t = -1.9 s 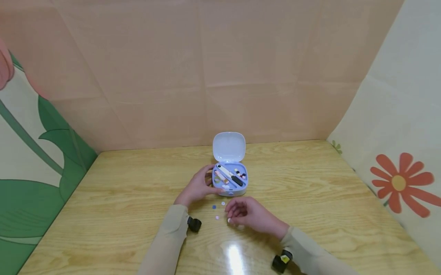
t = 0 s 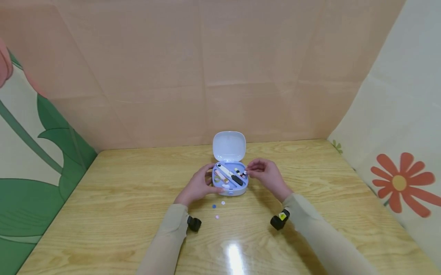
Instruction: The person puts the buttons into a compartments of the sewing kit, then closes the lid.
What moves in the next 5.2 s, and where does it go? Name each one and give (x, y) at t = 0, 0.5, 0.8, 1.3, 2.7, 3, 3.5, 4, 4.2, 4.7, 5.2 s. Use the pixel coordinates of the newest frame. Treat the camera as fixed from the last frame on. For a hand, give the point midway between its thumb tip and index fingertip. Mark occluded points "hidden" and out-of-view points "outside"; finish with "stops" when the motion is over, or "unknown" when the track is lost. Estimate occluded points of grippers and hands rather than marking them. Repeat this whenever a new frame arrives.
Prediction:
right hand: (256, 170) (254, 169) (253, 169) (253, 169) (255, 170) (255, 171) (254, 179) (248, 184) (247, 188) (242, 196) (234, 206)

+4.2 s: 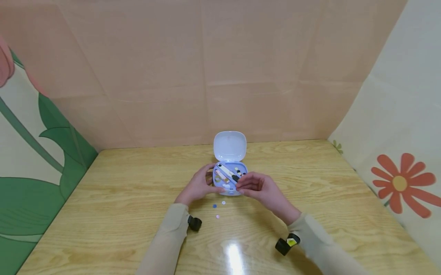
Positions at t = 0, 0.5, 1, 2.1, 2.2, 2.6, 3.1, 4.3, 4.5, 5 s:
right hand: (247, 188) (243, 196) (234, 206) (229, 212) (229, 212) (227, 213) (225, 215) (226, 216) (227, 215) (228, 213)

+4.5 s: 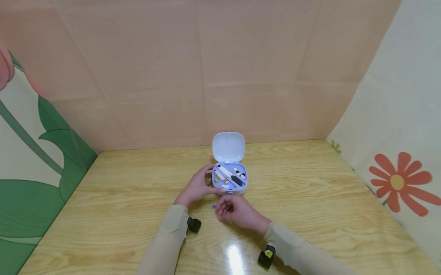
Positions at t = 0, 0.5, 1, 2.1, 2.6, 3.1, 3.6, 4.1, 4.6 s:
small pink button: (218, 218) (219, 215) (221, 213) (241, 180) (245, 174) (244, 173) (243, 173) hidden hidden
right hand: (226, 216) (227, 213) (229, 212) (250, 180) (255, 171) stops

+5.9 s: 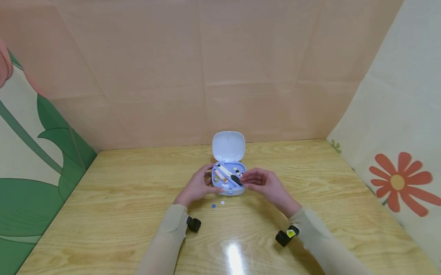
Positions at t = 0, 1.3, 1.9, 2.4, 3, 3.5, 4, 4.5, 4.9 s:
small white button: hidden (223, 203) (223, 203) (223, 206) (224, 208) (224, 210) stops
right hand: (251, 182) (236, 204) (234, 205) (233, 207) stops

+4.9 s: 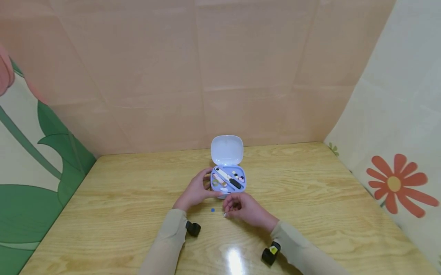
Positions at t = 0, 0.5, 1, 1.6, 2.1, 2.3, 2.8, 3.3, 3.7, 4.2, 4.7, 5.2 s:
small white button: (225, 215) (226, 213) (230, 207) (237, 195) (242, 181) (243, 178) (241, 175) (239, 175) hidden hidden hidden hidden
right hand: (232, 212) (234, 211) (238, 204) (247, 192) (252, 179) (253, 176) (252, 172) (250, 172) (250, 171) (250, 172) (250, 176) (241, 189)

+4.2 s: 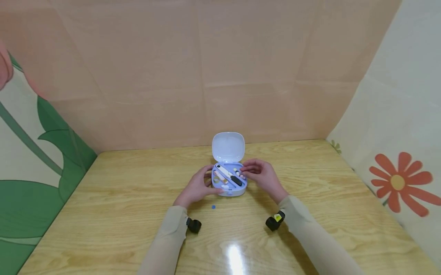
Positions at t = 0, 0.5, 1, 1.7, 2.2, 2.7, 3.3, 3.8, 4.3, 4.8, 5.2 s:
right hand: (251, 170) (251, 173) (242, 187) (236, 195) (229, 203) (226, 206) (223, 207) (223, 209) stops

